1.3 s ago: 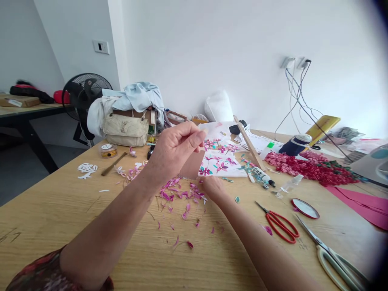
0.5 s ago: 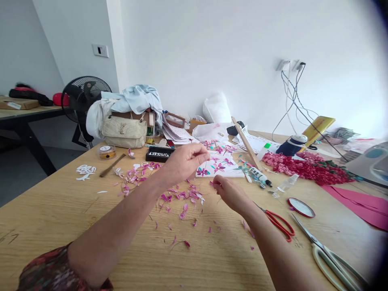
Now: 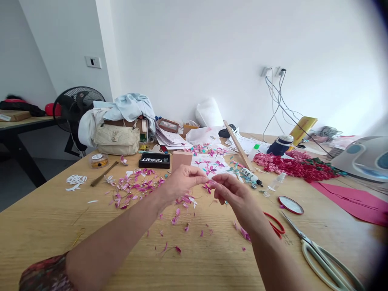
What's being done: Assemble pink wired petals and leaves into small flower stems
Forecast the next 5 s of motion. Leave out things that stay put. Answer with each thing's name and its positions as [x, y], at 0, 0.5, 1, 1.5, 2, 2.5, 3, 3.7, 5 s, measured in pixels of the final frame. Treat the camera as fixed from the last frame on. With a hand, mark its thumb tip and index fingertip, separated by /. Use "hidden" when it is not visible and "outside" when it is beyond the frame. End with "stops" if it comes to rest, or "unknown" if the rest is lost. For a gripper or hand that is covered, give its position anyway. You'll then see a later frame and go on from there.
pink wired petal: [209, 184] [214, 187] [218, 185] [217, 186] [218, 187] [212, 187] stops
left hand: [211, 180]/[209, 185] [217, 188]/[214, 194] [221, 185]/[216, 192] [225, 186]/[215, 194] [219, 183]/[215, 194] [216, 182]/[210, 195] [216, 184]/[208, 195] [211, 178]/[211, 193] [214, 182]/[207, 190]
right hand: [214, 182]/[211, 182] [217, 187]/[216, 190] [221, 184]/[218, 187] [224, 184]/[221, 191] [220, 182]/[220, 188] [213, 187]/[214, 189] [214, 190]/[214, 195] stops

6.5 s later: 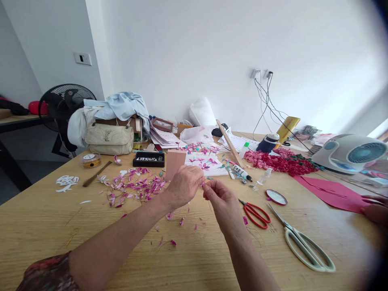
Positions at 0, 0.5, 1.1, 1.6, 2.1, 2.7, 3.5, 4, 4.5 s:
left hand: [205, 177]/[198, 186] [205, 177]/[199, 188] [204, 179]/[198, 187] [207, 183]/[201, 192] [208, 181]/[204, 189] [199, 167]/[194, 175] [192, 159]/[189, 170] [197, 169]/[194, 181] [200, 180]/[197, 188]
right hand: [202, 185]/[204, 192] [201, 186]/[203, 194] [201, 187]/[204, 197] [204, 191]/[205, 200] [242, 211]/[248, 223] [241, 210]/[240, 216] [189, 192]/[187, 195] [197, 182]/[198, 183] [198, 184]/[200, 190]

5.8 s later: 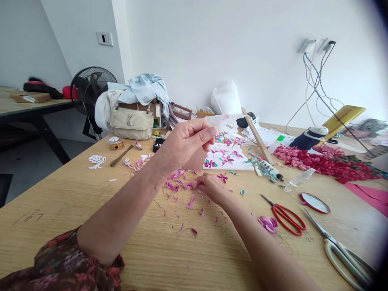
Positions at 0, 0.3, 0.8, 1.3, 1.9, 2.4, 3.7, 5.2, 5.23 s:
pink wired petal: hidden [209, 174] [227, 175] [231, 174] [234, 179] [239, 185] hidden hidden hidden
left hand: [217, 128]/[211, 144] [214, 136]/[210, 148] [233, 167]/[223, 177] [233, 155]/[231, 176] [238, 170]/[232, 183] [244, 183]/[233, 188] [204, 118]/[206, 117] [213, 163]/[210, 164] [213, 163]/[210, 165]
right hand: [202, 186]/[198, 188] [211, 169]/[211, 174] [228, 175]/[234, 171] [235, 179]/[233, 187] [236, 179]/[236, 188] [241, 185]/[240, 196] [217, 187]/[214, 190] [203, 164]/[205, 170] [204, 165]/[205, 170]

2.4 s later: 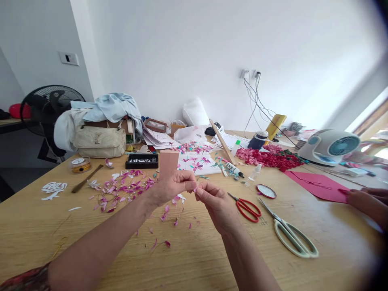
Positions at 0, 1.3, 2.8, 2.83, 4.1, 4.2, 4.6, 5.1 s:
pink wired petal: hidden hidden [176, 175] [177, 175] [191, 170] [189, 177] stops
left hand: [199, 185]/[192, 192] [154, 137]/[156, 136] [178, 172]/[176, 174] [178, 172]/[176, 174] [185, 164]/[185, 171] [183, 160]/[184, 165] [190, 173]/[187, 179] [189, 170]/[186, 180]
right hand: [196, 188]/[198, 197] [186, 193]/[184, 197] [170, 175]/[173, 179] [171, 175]/[174, 180] [192, 175]/[192, 176] [193, 173]/[193, 173] [184, 179]/[191, 173] [187, 176]/[188, 179]

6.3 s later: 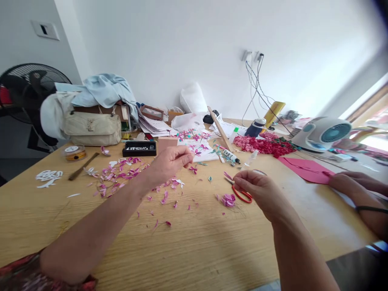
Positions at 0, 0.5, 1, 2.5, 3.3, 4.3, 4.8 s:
pink wired petal: [229, 176] [231, 197] hidden hidden hidden hidden hidden
pink wired petal: hidden hidden hidden hidden [181, 160] [186, 159] [188, 153]
left hand: [194, 155]/[189, 165] [188, 150]/[183, 161] [179, 141]/[175, 152] [165, 131]/[164, 145] [179, 161]/[172, 167] [188, 162]/[182, 167] [182, 156]/[176, 167]
right hand: [233, 179]/[234, 185] [236, 199]/[233, 203] [232, 199]/[229, 202] [178, 179]/[177, 181] [187, 161]/[185, 163] [194, 156]/[189, 160] [203, 153]/[199, 154]

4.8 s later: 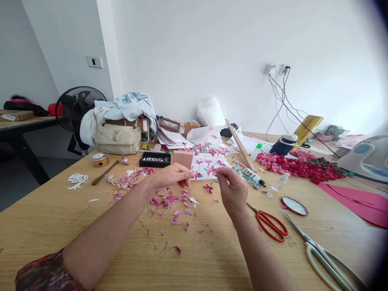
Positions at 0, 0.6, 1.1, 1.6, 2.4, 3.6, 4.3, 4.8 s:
pink wired petal: [204, 172] [202, 171] [198, 176] [196, 180] [203, 182] hidden hidden hidden
left hand: [197, 175]/[190, 186] [206, 177]/[200, 182] [200, 167]/[196, 179] [199, 175]/[194, 184] [205, 181]/[197, 190] [188, 156]/[182, 168] [188, 157]/[181, 169] [182, 163]/[181, 169]
right hand: [220, 173]/[217, 174] [208, 174]/[207, 171] [201, 177]/[200, 180] [195, 180]/[196, 186] [200, 186]/[203, 191] [191, 196]/[187, 197] [183, 195]/[179, 199] [180, 187]/[182, 192]

